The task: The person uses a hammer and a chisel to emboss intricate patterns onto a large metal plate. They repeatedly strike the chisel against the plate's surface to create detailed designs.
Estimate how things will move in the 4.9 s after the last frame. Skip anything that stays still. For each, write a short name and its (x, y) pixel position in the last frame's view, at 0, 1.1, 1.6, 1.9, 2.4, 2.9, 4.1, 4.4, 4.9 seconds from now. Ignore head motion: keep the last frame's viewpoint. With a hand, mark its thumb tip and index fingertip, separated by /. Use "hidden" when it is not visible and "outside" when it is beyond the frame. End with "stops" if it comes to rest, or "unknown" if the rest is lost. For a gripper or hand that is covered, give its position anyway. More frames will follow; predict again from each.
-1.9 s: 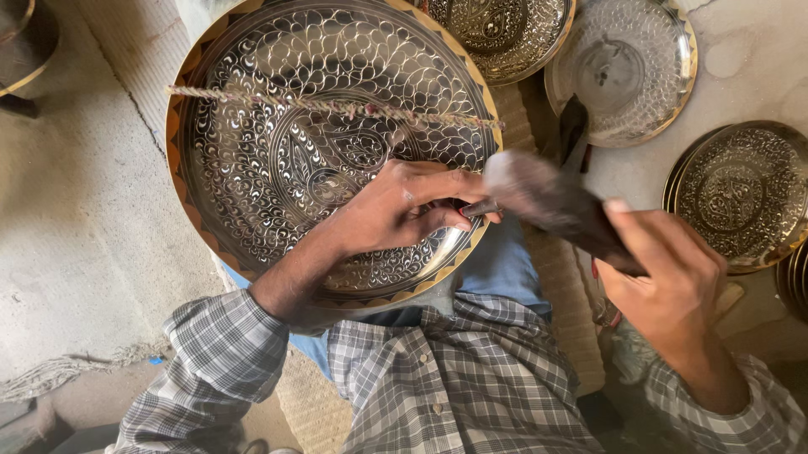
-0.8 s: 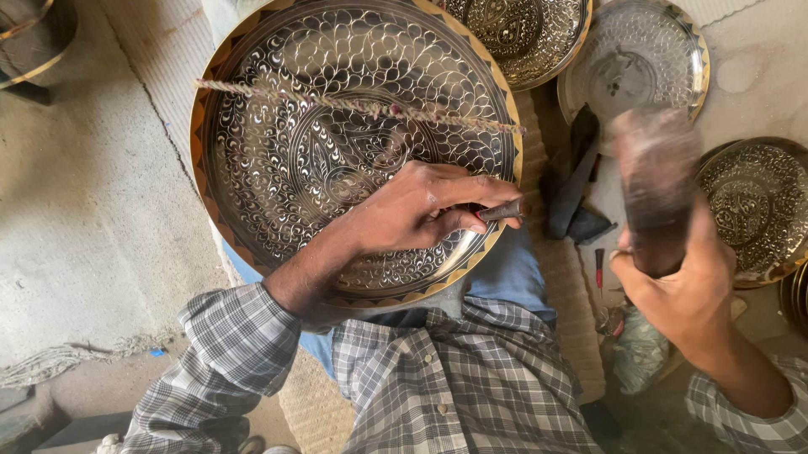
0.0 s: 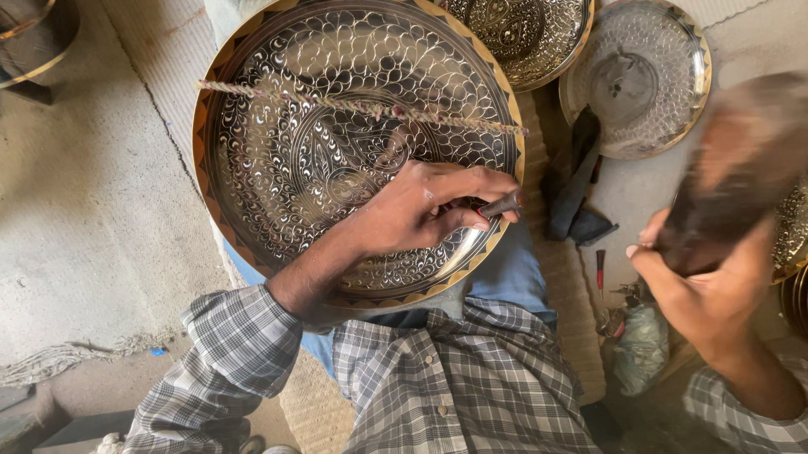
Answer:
dark wooden mallet: (730, 177) (592, 181) (678, 135) (588, 182) (680, 139) (574, 192) (669, 222) (582, 223) (690, 215)
small metal chisel: (499, 206) (499, 192) (499, 191) (500, 196) (504, 195) (494, 201) (511, 219) stops
left hand: (483, 219)/(513, 191) (489, 213)/(511, 175) (489, 219)/(510, 173) (491, 216)/(514, 171) (491, 217)/(510, 174) (491, 218)/(510, 188) (488, 228)/(528, 203) stops
right hand: (635, 242)/(692, 185) (627, 229)/(649, 169) (627, 217)/(684, 126) (642, 218)/(638, 150) (627, 221)/(687, 130) (637, 228)/(628, 170) (601, 266)/(636, 243) (607, 266)/(653, 227) (624, 265)/(669, 222)

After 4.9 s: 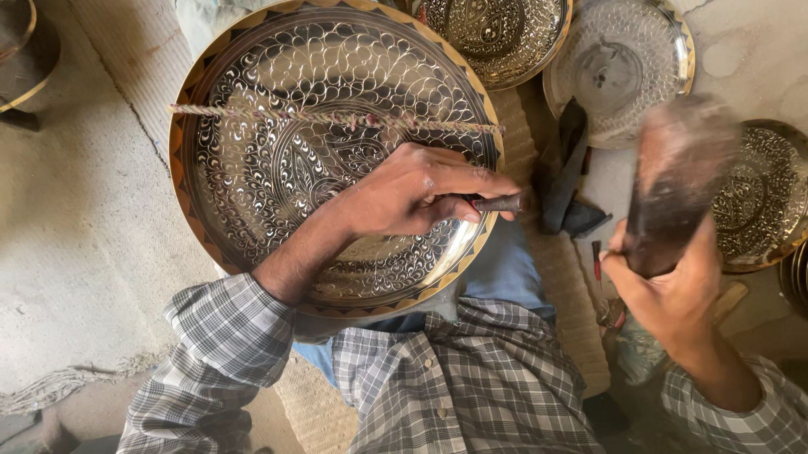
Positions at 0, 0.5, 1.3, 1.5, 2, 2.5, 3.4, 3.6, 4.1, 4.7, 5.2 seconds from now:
dark wooden mallet: (677, 187) (581, 210) (634, 240) (579, 243) (685, 193) (555, 197) (544, 164) (539, 162) (594, 106) (582, 126) (589, 115)
small metal chisel: (497, 203) (492, 205) (473, 176) (459, 186) (467, 200) (472, 210) (466, 192) (468, 190) (471, 190) (474, 194) (423, 170)
left hand: (473, 218)/(509, 185) (478, 219)/(507, 188) (464, 198)/(480, 164) (452, 211)/(469, 165) (459, 220)/(478, 182) (463, 225)/(486, 192) (455, 212)/(471, 172) (457, 212)/(470, 171) (458, 212)/(469, 170) (460, 213)/(474, 172) (430, 193)/(439, 144)
right hand: (616, 243)/(656, 195) (626, 241)/(657, 190) (558, 259)/(582, 240) (513, 265)/(531, 253) (604, 250)/(675, 210) (597, 243)/(603, 201) (584, 218)/(580, 142) (588, 208)/(571, 139) (592, 201)/(600, 111) (591, 202)/(598, 120) (587, 196)/(622, 107)

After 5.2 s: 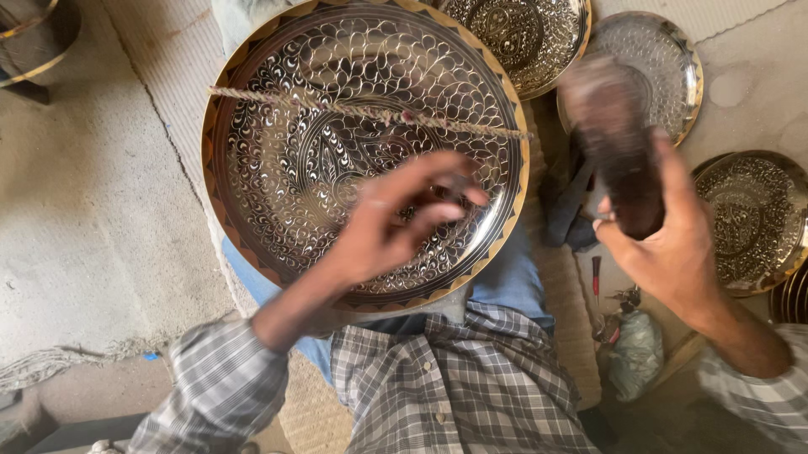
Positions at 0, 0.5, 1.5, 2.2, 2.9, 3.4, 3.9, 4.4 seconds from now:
large engraved metal plate: (365, 154) (365, 154) (365, 154) (365, 154) (365, 154) (368, 201) (373, 192) (373, 194)
dark wooden mallet: (616, 145) (562, 225) hidden hidden (569, 276) (542, 301) stops
small metal chisel: (454, 187) (223, 306) hidden hidden (200, 318) (190, 187) (198, 176) (205, 195)
braided rope: (367, 112) (367, 112) (367, 112) (367, 112) (367, 112) (364, 150) (380, 172) (383, 179)
left hand: (457, 209)/(476, 164) (235, 302)/(217, 286) (274, 314)/(263, 317) (280, 325)/(261, 327) (215, 303)/(206, 298) (214, 173)/(207, 146) (229, 156)/(217, 150) (231, 172)/(224, 153)
right hand: (603, 221)/(649, 141) (538, 239)/(550, 205) (535, 277)/(547, 253) (548, 271)/(568, 245) (565, 278)/(566, 253) (569, 215)/(558, 210) (504, 284)/(501, 300) (533, 209)/(553, 162)

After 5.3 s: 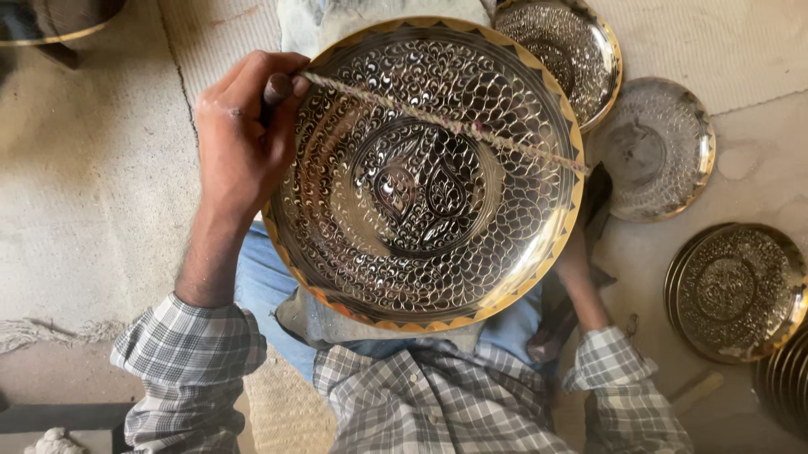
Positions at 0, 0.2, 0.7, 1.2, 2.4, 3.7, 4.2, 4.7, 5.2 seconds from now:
dark wooden mallet: (553, 330) (553, 330) (553, 330) (553, 330) (579, 298) (708, 232) (718, 267) (592, 213) (551, 227)
small metal chisel: (274, 92) (274, 88) (270, 92) (271, 92) (443, 197) (483, 233) (488, 237) (488, 236) (481, 242)
braided rope: (442, 122) (442, 122) (440, 116) (441, 114) (449, 107) stops
left hand: (303, 79)/(300, 69) (299, 79)/(297, 71) (294, 75)/(297, 71) (293, 72)/(302, 62) (450, 237)/(447, 192) (474, 255)/(486, 227) (467, 250)/(492, 226) stops
right hand: (539, 226)/(542, 216) (536, 229)/(549, 206) (592, 155)/(586, 140) (589, 159)/(584, 126) (566, 307)/(577, 291) (607, 305)/(653, 264) (613, 276)/(678, 240) (592, 278)/(627, 205) (595, 260)/(599, 207)

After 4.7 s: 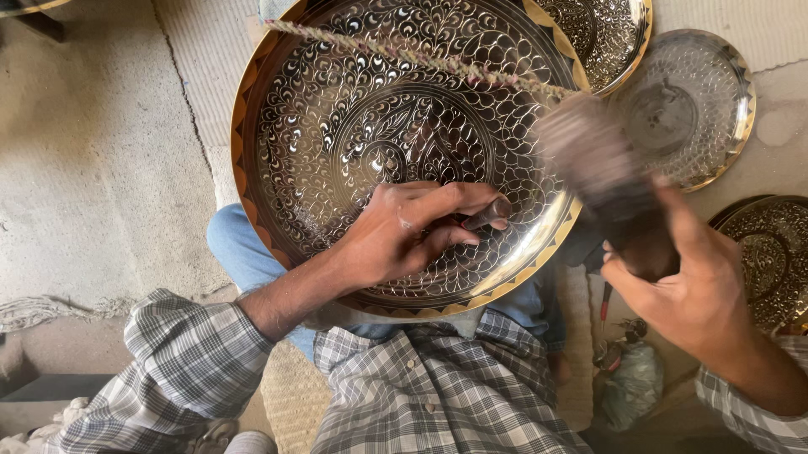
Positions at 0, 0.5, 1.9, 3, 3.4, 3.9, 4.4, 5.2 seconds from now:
dark wooden mallet: (606, 187) (558, 202) (567, 196) (576, 196) (580, 194) (560, 203) (604, 185) (570, 211)
small metal chisel: (487, 213) (480, 220) (479, 216) (487, 220) (487, 219) (484, 223) (489, 223) (437, 217)
left hand: (464, 226)/(493, 193) (467, 228)/(494, 197) (474, 226)/(493, 190) (467, 232)/(490, 204) (471, 238)/(488, 208) (463, 235)/(487, 208) (460, 235)/(489, 206) (437, 241)/(439, 207)
right hand: (606, 260)/(651, 176) (612, 240)/(618, 179) (618, 243)/(621, 175) (597, 259)/(637, 176) (602, 259)/(642, 174) (610, 244)/(617, 184) (616, 252)/(654, 164) (604, 249)/(632, 193)

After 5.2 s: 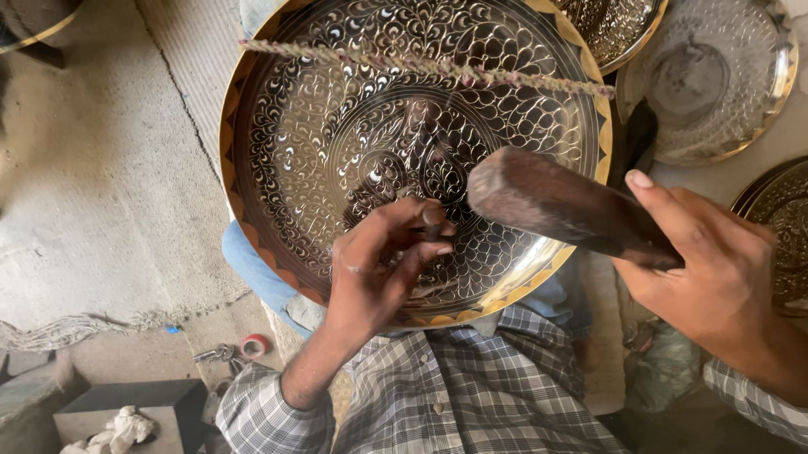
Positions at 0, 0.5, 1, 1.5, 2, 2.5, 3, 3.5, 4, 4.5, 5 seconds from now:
dark wooden mallet: (571, 206) (748, 187) (557, 195) (565, 200) (548, 218) (625, 159) (559, 194) (571, 205) (539, 226) (589, 192) (551, 218)
small metal chisel: (432, 221) (454, 227) (459, 225) (459, 225) (441, 238) (448, 222) (434, 217) (456, 235) (444, 246) (460, 235) (446, 240)
left hand: (435, 244)/(433, 211) (452, 246)/(455, 226) (453, 247)/(456, 220) (446, 246)/(457, 213) (447, 250)/(462, 214) (440, 245)/(447, 209) (436, 239)/(445, 208) (443, 250)/(459, 216) (443, 253)/(458, 217) (444, 256)/(458, 218) (443, 254)/(451, 225)
right hand: (614, 237)/(639, 179) (642, 240)/(677, 175) (610, 244)/(621, 173) (612, 249)/(625, 165) (642, 243)/(589, 181) (621, 246)/(650, 151) (620, 239)/(610, 164) (609, 267)/(621, 192) (623, 260)/(587, 200) (615, 258)/(631, 159) (619, 253)/(606, 174)

